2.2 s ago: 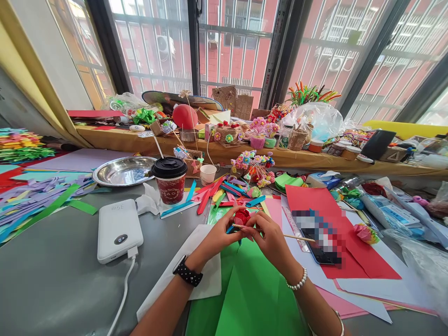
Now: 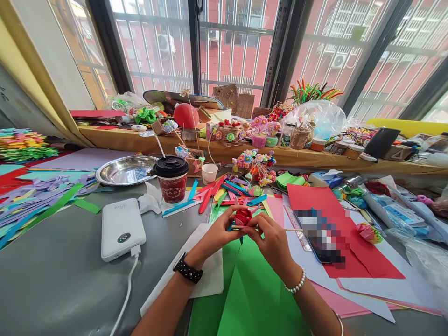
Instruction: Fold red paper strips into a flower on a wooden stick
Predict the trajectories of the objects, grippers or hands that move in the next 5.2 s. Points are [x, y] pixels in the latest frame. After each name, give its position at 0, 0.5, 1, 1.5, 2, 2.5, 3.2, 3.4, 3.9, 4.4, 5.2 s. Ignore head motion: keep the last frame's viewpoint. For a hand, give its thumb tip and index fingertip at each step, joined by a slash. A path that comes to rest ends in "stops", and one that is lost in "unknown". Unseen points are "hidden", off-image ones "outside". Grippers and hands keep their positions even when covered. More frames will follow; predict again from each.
red paper flower with pink and blue strips: [242, 217] [243, 217] [243, 218] [242, 218] [241, 216] [237, 217] [233, 211] [235, 213] [263, 220] [250, 218] [249, 218]
thin wooden stick: [270, 229] [270, 229] [270, 229] [270, 230] [272, 217] [270, 220] [274, 230] [272, 232] [279, 240] [269, 242] [269, 241]
left hand: [250, 232]/[249, 211] [251, 233]/[249, 210] [251, 234]/[251, 211] [251, 234]/[250, 209] [248, 230]/[245, 202] [248, 228]/[244, 207] [243, 218]/[239, 201] [244, 219]/[242, 201] [245, 227]/[243, 208] [246, 226]/[248, 222] [242, 227]/[248, 225]
right hand: [245, 227]/[248, 229] [245, 227]/[249, 230] [246, 227]/[250, 230] [245, 228]/[250, 230] [251, 223]/[261, 217] [256, 224]/[259, 221] [253, 230]/[241, 224] [251, 233]/[241, 228] [255, 231]/[257, 231] [252, 229]/[254, 231] [250, 230]/[252, 227]

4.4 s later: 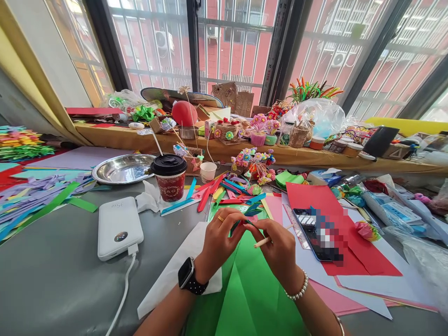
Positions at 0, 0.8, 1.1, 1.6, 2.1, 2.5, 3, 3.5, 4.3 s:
red paper flower with pink and blue strips: [249, 217] [247, 216] [250, 224] [250, 230] [253, 238] [252, 238] [251, 241] [249, 245] [249, 238]
thin wooden stick: [267, 240] [267, 239] [265, 231] [265, 225] [273, 226] [272, 230] [275, 234] [278, 236] [269, 228]
left hand: [245, 225]/[246, 220] [241, 225]/[247, 223] [240, 224]/[248, 222] [244, 228]/[250, 228] [249, 230]/[251, 228] [249, 229]/[248, 227] [251, 232]/[250, 231] [250, 235]/[250, 233] [246, 229]/[246, 230]
right hand: [250, 228]/[253, 230] [249, 229]/[251, 225] [254, 223]/[249, 216] [254, 225]/[256, 221] [253, 231]/[258, 230] [254, 231]/[255, 233] [255, 229]/[255, 230] [255, 232]/[253, 233] [256, 229]/[252, 229]

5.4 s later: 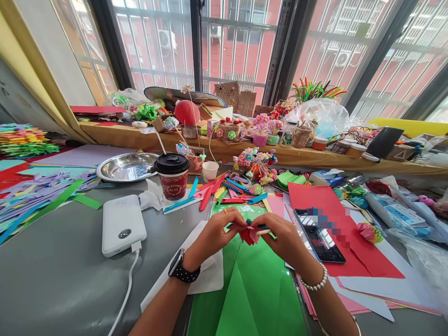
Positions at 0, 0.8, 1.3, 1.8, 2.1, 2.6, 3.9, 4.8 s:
red paper flower with pink and blue strips: [249, 232] [250, 234] [249, 235] [247, 235] [247, 241] [248, 240] [245, 234] [242, 230]
thin wooden stick: [267, 231] [270, 227] [266, 226] [267, 234] [274, 239] [272, 233] [272, 233] [278, 232]
left hand: [242, 227]/[246, 229] [258, 247]/[257, 228] [257, 243]/[257, 230] [241, 215]/[250, 224] [243, 219]/[248, 221] [249, 223]/[249, 231] [248, 222]/[244, 225] [244, 216]/[240, 219]

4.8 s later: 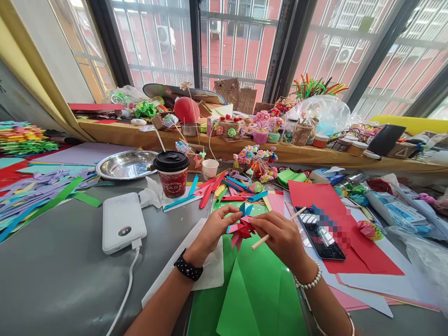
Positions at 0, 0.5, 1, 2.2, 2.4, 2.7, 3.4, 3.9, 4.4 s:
red paper flower with pink and blue strips: [242, 228] [243, 226] [242, 227] [247, 210] [250, 211] [250, 210] [252, 211] [246, 212] [246, 213]
thin wooden stick: [278, 230] [273, 228] [274, 229] [271, 220] [273, 215] [272, 216] [272, 227] [276, 230] [272, 232]
left hand: [245, 214]/[241, 216] [244, 213]/[241, 214] [244, 214]/[241, 216] [246, 216]/[237, 201] [247, 218]/[238, 199] [247, 221]/[239, 200] [248, 228]/[242, 196] [251, 232]/[247, 196] [252, 225]/[249, 203]
right hand: [255, 226]/[249, 222] [254, 225]/[249, 216] [254, 225]/[247, 220] [259, 218]/[257, 211] [260, 216]/[261, 215] [260, 216]/[261, 218] [260, 218]/[259, 221] [256, 224]/[252, 226] [254, 225]/[252, 225]

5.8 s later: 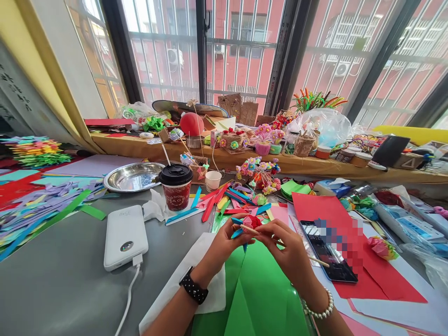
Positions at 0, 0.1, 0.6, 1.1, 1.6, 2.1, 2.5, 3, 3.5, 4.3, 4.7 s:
thin wooden stick: [280, 245] [281, 245] [287, 241] [285, 239] [299, 255] [295, 248] [280, 243] [282, 245] stops
left hand: [252, 234]/[247, 216] [253, 235]/[248, 217] [251, 235]/[245, 213] [250, 236]/[252, 234] [251, 238]/[253, 239] [243, 225]/[243, 218] [244, 221]/[248, 214] [244, 222]/[248, 214] [245, 221]/[249, 216] stops
right hand: [260, 235]/[255, 232] [259, 236]/[254, 233] [259, 233]/[253, 232] [255, 236]/[251, 237] [253, 237]/[256, 241] [256, 233]/[256, 237] [253, 238]/[253, 240] [254, 237]/[251, 238] [255, 237]/[253, 238] [255, 237]/[254, 240] [254, 239]/[255, 242]

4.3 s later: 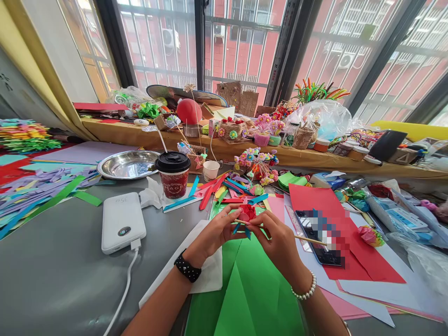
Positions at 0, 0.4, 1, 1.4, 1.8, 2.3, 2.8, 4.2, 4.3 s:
thin wooden stick: [280, 233] [280, 232] [277, 230] [277, 229] [279, 233] [284, 235] [287, 236] [273, 227] [271, 227]
left hand: [242, 210]/[245, 207] [242, 212]/[246, 208] [243, 213]/[247, 207] [243, 212]/[247, 206] [243, 214]/[247, 207] [253, 230]/[250, 208] [250, 224]/[247, 206] [241, 211]/[247, 204] [242, 211]/[248, 204]

